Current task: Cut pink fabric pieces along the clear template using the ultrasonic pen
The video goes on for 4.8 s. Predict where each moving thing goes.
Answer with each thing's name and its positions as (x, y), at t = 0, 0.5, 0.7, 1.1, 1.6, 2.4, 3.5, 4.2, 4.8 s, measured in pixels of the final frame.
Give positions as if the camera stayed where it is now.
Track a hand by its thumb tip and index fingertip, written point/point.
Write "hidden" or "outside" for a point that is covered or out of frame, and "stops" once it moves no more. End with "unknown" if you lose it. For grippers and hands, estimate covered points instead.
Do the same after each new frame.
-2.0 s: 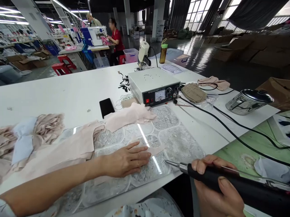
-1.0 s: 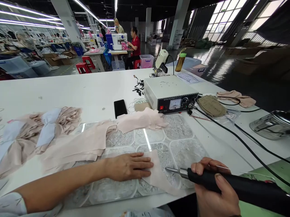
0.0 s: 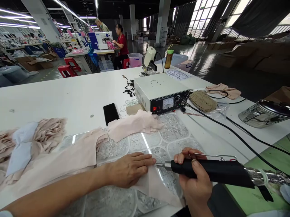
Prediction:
black ultrasonic cutting pen: (217, 172) (214, 169) (214, 170) (215, 168) (210, 166) (207, 165) (223, 179) (227, 185) (222, 182)
left hand: (142, 175)/(144, 175) (142, 175)/(144, 175) (142, 175)/(144, 175) (143, 176)/(144, 175) (143, 177)/(144, 174) (142, 177)/(144, 174) (141, 178)/(144, 176) (145, 179)/(158, 171) (145, 182)/(155, 174)
right hand: (193, 158)/(190, 154) (195, 159)/(191, 153) (194, 159)/(191, 153) (199, 158)/(198, 153) (192, 156)/(192, 152) (186, 154)/(187, 154) (201, 166)/(198, 163) (203, 169)/(199, 168) (205, 167)/(202, 164)

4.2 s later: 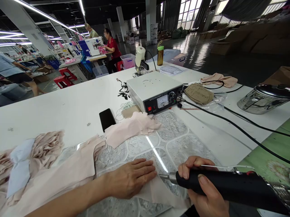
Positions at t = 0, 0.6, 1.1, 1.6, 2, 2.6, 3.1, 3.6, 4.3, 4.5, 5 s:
black ultrasonic cutting pen: (227, 186) (221, 183) (210, 171) (215, 176) (214, 175) (213, 175) (219, 180) (220, 183) (238, 195) (246, 204) (240, 200)
left hand: (146, 185)/(158, 174) (146, 188)/(156, 178) (146, 186)/(156, 179) (147, 187)/(156, 179) (146, 187)/(156, 178) (147, 188)/(157, 179) (147, 188)/(157, 179) (147, 187)/(157, 178) (148, 190)/(159, 180) (153, 204)/(159, 181) (153, 207)/(160, 185)
right hand: (200, 170)/(197, 169) (202, 167)/(200, 165) (186, 158)/(186, 154) (193, 163)/(192, 159) (190, 163)/(190, 159) (189, 162)/(189, 160) (197, 168)/(197, 165) (196, 170)/(195, 167) (214, 180)/(209, 176) (218, 186)/(211, 183) (211, 183)/(208, 180)

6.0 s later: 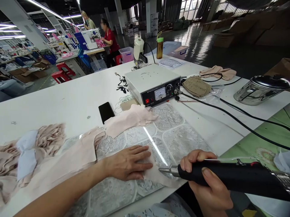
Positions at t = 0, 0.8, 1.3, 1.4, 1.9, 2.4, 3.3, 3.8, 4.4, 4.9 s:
black ultrasonic cutting pen: (227, 177) (215, 174) (237, 184) (241, 193) (246, 207) (240, 201) (230, 192) (223, 189) (217, 186) (211, 183)
sheer pink fabric piece: (150, 169) (147, 169) (143, 158) (142, 159) (138, 158) (137, 159) (135, 159) stops
left hand: (144, 181)/(152, 166) (146, 187)/(154, 167) (140, 167)/(149, 161) (142, 171)/(150, 163) (149, 185)/(155, 173) (156, 193)/(161, 175) (158, 199)/(163, 177) (159, 199)/(163, 177) (159, 202)/(163, 177) (159, 202)/(163, 177)
right hand: (207, 166)/(201, 163) (196, 164)/(194, 161) (215, 172)/(210, 169) (225, 182)/(218, 179) (223, 193)/(219, 188) unknown

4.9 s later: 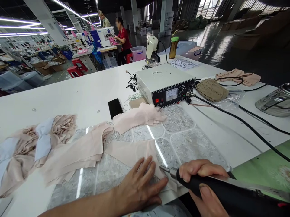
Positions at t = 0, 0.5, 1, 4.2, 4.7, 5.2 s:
black ultrasonic cutting pen: (227, 193) (222, 189) (219, 184) hidden hidden hidden
sheer pink fabric piece: (139, 156) (138, 156) (138, 156) (78, 195) stops
sheer pink fabric piece: hidden hidden hidden (139, 117) (139, 129) (139, 144)
left hand: (162, 202)/(167, 179) (161, 202)/(167, 179) (161, 202)/(167, 179) (136, 122)/(136, 116) unknown
right hand: (199, 178)/(202, 178) (192, 173)/(196, 174) (189, 169)/(192, 168) unknown

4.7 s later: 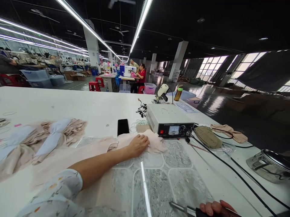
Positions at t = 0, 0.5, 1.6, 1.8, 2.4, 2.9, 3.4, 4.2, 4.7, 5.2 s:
sheer pink fabric piece: (143, 152) (142, 167) (139, 182) (145, 182) (145, 182) (145, 181) (145, 182) (145, 182) stops

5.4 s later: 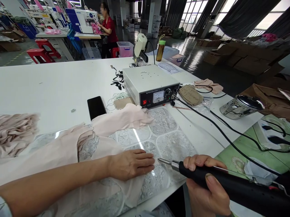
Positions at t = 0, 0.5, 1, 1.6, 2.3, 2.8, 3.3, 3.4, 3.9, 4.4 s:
black ultrasonic cutting pen: (227, 184) (223, 182) (226, 189) (228, 189) (234, 193) (241, 198) (253, 215) outside outside outside
sheer pink fabric piece: (128, 165) (128, 164) (128, 165) (128, 166) (128, 166) (127, 166) (130, 160) (131, 160) (130, 158) (124, 163)
left hand: (147, 172)/(154, 169) (147, 172)/(154, 169) (147, 172)/(154, 169) (147, 173)/(154, 170) (139, 172)/(144, 167) (142, 173)/(144, 165) (138, 168)/(144, 168) (139, 167)/(144, 168) (138, 174)/(149, 170) (145, 194)/(152, 175)
right hand: (209, 172)/(208, 167) (201, 170)/(202, 166) (207, 178)/(204, 172) (207, 176)/(206, 171) (216, 180)/(218, 173) (219, 182)/(220, 174) (228, 196)/(225, 186) (231, 200)/(225, 190) (225, 205)/(219, 197) (221, 216)/(216, 204)

